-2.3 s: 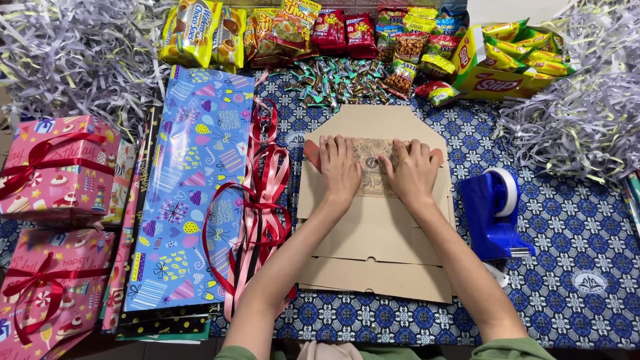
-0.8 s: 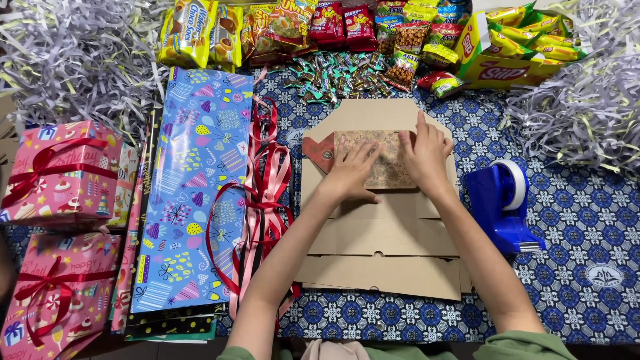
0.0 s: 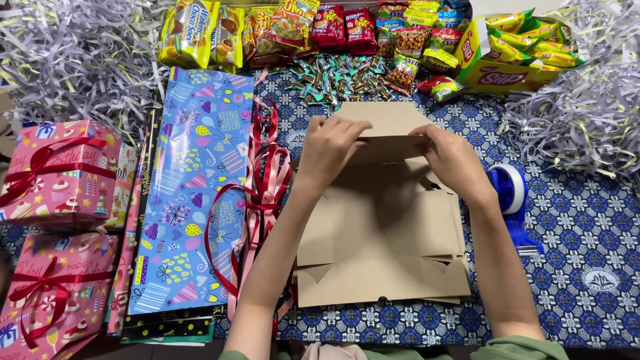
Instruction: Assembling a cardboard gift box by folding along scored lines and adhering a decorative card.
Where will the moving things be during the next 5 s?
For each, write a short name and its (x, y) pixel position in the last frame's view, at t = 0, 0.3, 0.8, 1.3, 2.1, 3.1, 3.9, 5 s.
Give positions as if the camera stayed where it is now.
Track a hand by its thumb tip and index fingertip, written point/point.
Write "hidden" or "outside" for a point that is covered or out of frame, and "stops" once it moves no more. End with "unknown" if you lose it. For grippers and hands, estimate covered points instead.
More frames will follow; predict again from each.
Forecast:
left hand: (361, 139)/(369, 125) (383, 145)/(394, 143) (394, 173)/(399, 149) (392, 173)/(399, 154) (391, 172)/(400, 155) (362, 157)/(367, 151) (381, 164)/(386, 149) (384, 167)/(394, 145)
right hand: (424, 152)/(417, 129) (415, 141)/(416, 133) (416, 136)/(421, 133) (419, 132)/(418, 133) (427, 128)/(415, 132) (392, 144)/(398, 135) (395, 144)/(392, 137) (394, 146)/(399, 143)

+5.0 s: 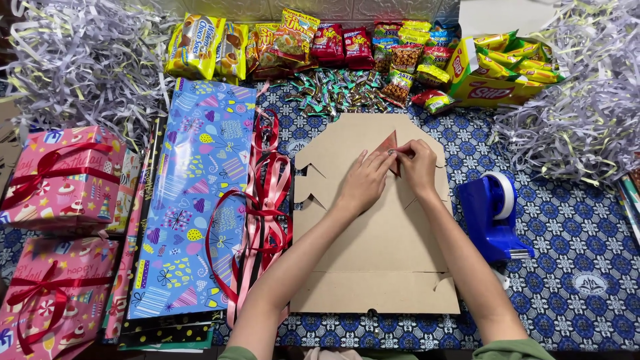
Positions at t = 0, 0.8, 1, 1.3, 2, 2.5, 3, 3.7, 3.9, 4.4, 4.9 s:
right hand: (394, 155)/(398, 152) (394, 151)/(400, 149) (395, 148)/(402, 147) (399, 146)/(401, 145) (402, 141)/(403, 139) (400, 138)/(402, 135) (400, 135)/(402, 134) (401, 133)/(402, 133) (401, 134)/(402, 134) (397, 136)/(403, 136) (396, 142)/(403, 141)

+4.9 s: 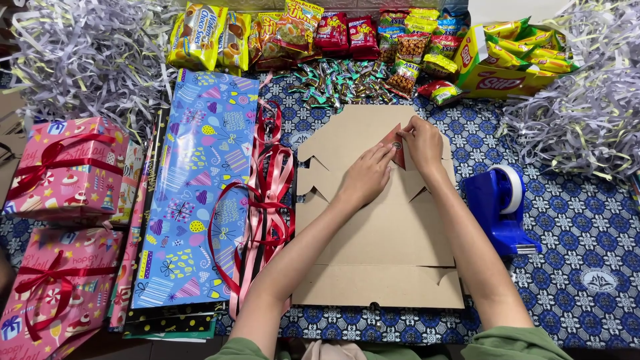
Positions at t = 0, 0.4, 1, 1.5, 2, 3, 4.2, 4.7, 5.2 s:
left hand: (387, 169)/(394, 149) (386, 169)/(392, 150) (386, 169)/(392, 150) (387, 170)/(393, 150) (386, 170)/(393, 151) (385, 169)/(393, 149) (394, 175)/(404, 162) (393, 174)/(402, 162) (392, 175)/(393, 154)
right hand: (400, 134)/(407, 133) (401, 142)/(407, 140) (401, 147)/(408, 145) (403, 156)/(408, 154) (404, 163)/(409, 162) (402, 168)/(410, 167) (418, 160)/(410, 151) (406, 167)/(408, 144) (405, 148)/(395, 131)

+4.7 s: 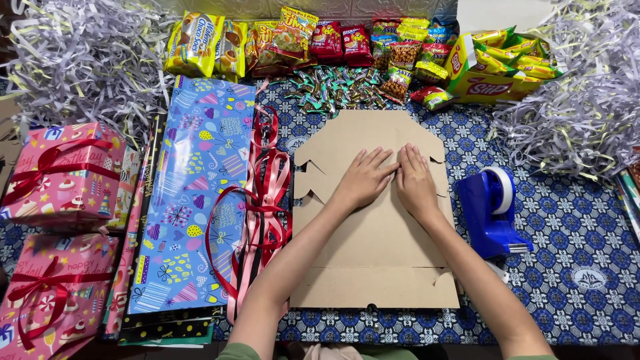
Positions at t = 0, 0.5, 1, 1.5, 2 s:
left hand: (389, 179)/(397, 167) (388, 179)/(388, 159) (367, 166)/(375, 162) (337, 156)/(336, 148) (315, 155)/(301, 147)
right hand: (401, 171)/(402, 149) (400, 153)/(390, 136) (384, 145)/(389, 143) (372, 144)/(383, 142) (337, 159)/(337, 144)

